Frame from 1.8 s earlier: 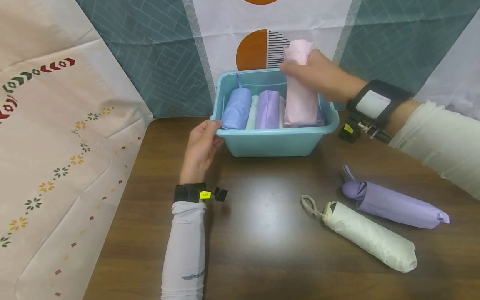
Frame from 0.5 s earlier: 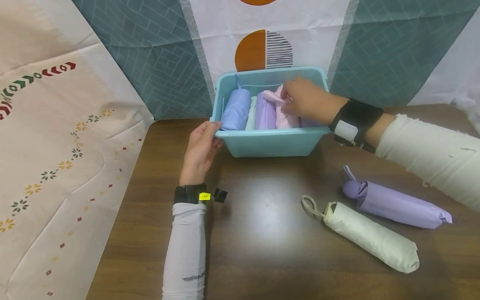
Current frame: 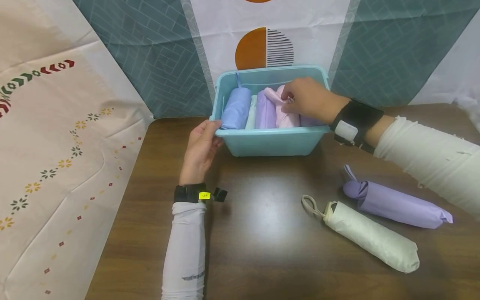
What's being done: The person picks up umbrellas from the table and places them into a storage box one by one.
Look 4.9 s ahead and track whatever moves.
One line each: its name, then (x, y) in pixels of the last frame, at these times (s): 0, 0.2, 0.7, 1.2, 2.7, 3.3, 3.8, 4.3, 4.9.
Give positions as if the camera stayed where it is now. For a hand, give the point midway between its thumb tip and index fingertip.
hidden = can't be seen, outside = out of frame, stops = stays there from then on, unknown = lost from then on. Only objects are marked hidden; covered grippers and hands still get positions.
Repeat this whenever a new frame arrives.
purple folded umbrella with round handle: (399, 206) (399, 206) (399, 206) (399, 206) (399, 206) (399, 206) (399, 206) (392, 202) (391, 200)
right hand: (279, 103) (280, 103) (287, 100) (304, 98) (349, 137) (370, 160) (375, 183) (372, 200) (370, 197)

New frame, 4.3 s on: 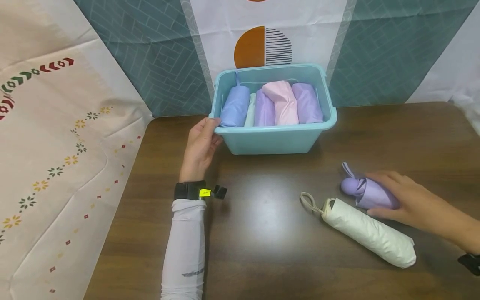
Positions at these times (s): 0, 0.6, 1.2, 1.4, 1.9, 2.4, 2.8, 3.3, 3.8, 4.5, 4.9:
purple folded umbrella with round handle: (387, 197) (386, 196) (376, 185) (377, 180) (386, 170) (388, 170) (390, 169) (390, 165) (386, 141) (355, 114) (345, 99)
right hand: (368, 196) (367, 193) (365, 184) (367, 179) (373, 169) (374, 158) (379, 155) (377, 150) (369, 127) (340, 101) (328, 81)

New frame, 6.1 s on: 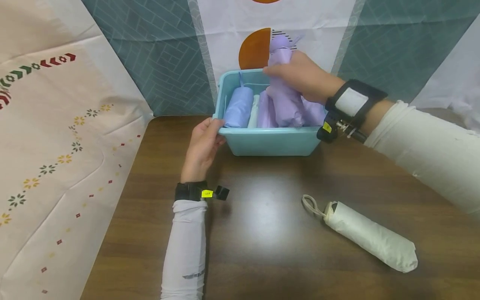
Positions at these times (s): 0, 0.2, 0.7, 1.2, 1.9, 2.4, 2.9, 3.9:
purple folded umbrella with round handle: (284, 85) (277, 90) (268, 98) (257, 104) stops
right hand: (266, 70) (262, 74) (260, 85) (257, 105) (257, 105) (260, 100) (269, 86) (302, 95)

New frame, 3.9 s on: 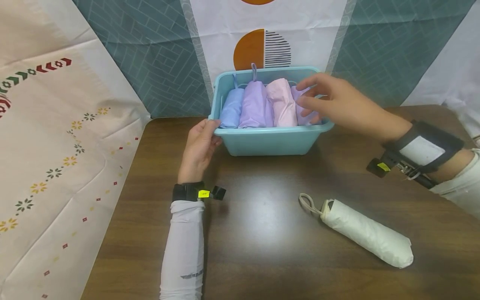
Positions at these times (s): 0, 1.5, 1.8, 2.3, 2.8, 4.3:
cream folded umbrella: (367, 233) (367, 233) (367, 233) (367, 233) (368, 233) (360, 199)
right hand: (296, 95) (324, 149) (328, 162) (329, 188) (327, 211) (334, 179)

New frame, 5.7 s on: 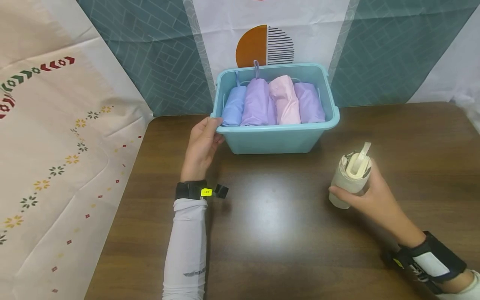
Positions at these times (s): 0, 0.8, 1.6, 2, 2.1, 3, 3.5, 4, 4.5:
cream folded umbrella: (349, 180) (350, 180) (349, 141) (340, 110) (341, 101) (315, 83) (306, 96) (303, 97) (302, 98)
right hand: (341, 174) (340, 164) (337, 123) (328, 92) (328, 85) (301, 74) (304, 73) (301, 75) (299, 78)

